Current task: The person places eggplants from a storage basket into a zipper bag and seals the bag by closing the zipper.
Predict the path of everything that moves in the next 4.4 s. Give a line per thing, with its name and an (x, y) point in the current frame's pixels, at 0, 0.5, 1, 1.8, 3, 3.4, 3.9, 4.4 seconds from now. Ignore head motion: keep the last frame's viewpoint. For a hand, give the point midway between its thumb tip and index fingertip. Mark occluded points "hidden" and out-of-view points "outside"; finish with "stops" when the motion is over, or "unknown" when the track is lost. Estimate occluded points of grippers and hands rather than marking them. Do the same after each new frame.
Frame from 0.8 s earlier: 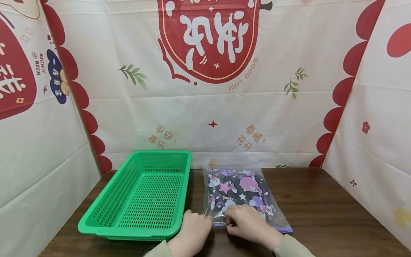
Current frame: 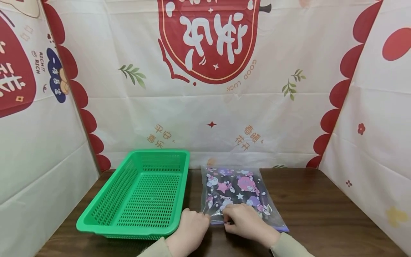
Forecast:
right hand: (234, 224) (234, 224) (236, 224) (239, 226) (243, 227) (244, 227) stops

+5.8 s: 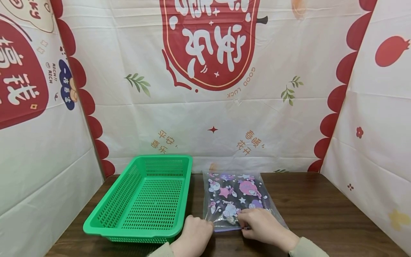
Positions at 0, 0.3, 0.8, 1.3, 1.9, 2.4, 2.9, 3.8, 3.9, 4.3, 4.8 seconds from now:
right hand: (251, 230) (252, 230) (252, 230) (254, 230) (255, 231) (256, 231) (257, 231) (260, 232) (261, 232) (262, 232) (265, 232)

